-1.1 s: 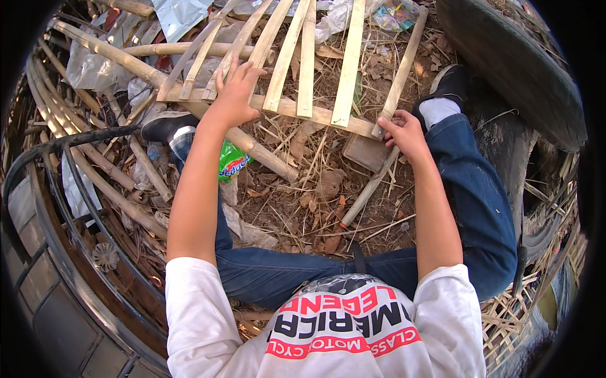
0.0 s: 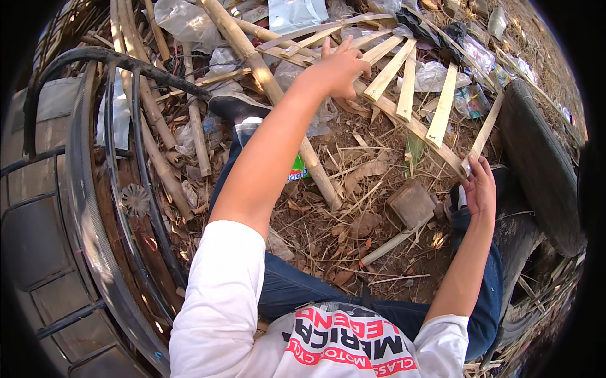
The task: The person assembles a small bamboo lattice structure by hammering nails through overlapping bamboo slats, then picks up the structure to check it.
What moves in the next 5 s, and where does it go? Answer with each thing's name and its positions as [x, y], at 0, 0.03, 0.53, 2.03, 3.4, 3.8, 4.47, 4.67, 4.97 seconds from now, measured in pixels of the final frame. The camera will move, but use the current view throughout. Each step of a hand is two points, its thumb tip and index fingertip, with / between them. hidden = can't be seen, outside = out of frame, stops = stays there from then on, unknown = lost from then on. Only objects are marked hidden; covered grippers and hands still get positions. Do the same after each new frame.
bamboo slat lattice: [402, 80] [401, 82] [401, 93] [399, 114] [405, 114] [400, 115] [402, 120] [396, 118] [397, 122]
hammer with wooden handle: [394, 243] [394, 243] [394, 243] [394, 243] [419, 248] [411, 246] [419, 245] [444, 242] [434, 243]
left hand: [349, 96]/[366, 79] [350, 98]/[366, 82] [352, 117]/[368, 98] [411, 224]/[430, 187] [383, 209]/[407, 169] [380, 210]/[406, 171] stops
right hand: [471, 158]/[471, 157] [472, 157]/[472, 156] [454, 170]/[456, 166] [423, 191]/[432, 188] [424, 242]/[405, 254] [422, 236]/[402, 249] [425, 238]/[408, 252] [453, 240]/[426, 252] [437, 247]/[410, 259]

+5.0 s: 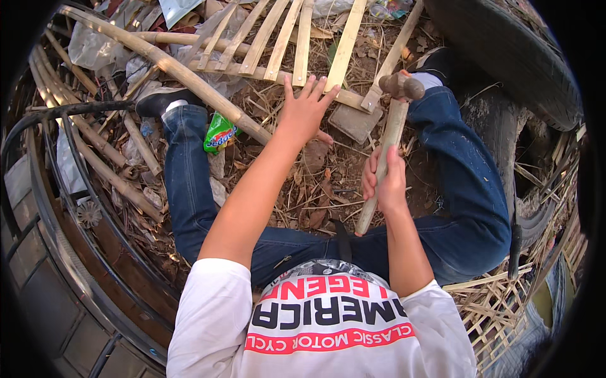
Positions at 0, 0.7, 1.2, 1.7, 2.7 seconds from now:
bamboo slat lattice: [304, 43] [302, 52] [309, 53] [309, 61] [310, 47]
hammer with wooden handle: [389, 145] [398, 141] [382, 155] [409, 141] [379, 174]
right hand: [393, 147]/[371, 171] [405, 143]/[380, 170] [385, 147]/[370, 173] [414, 143]/[392, 166] [375, 181]/[372, 204]

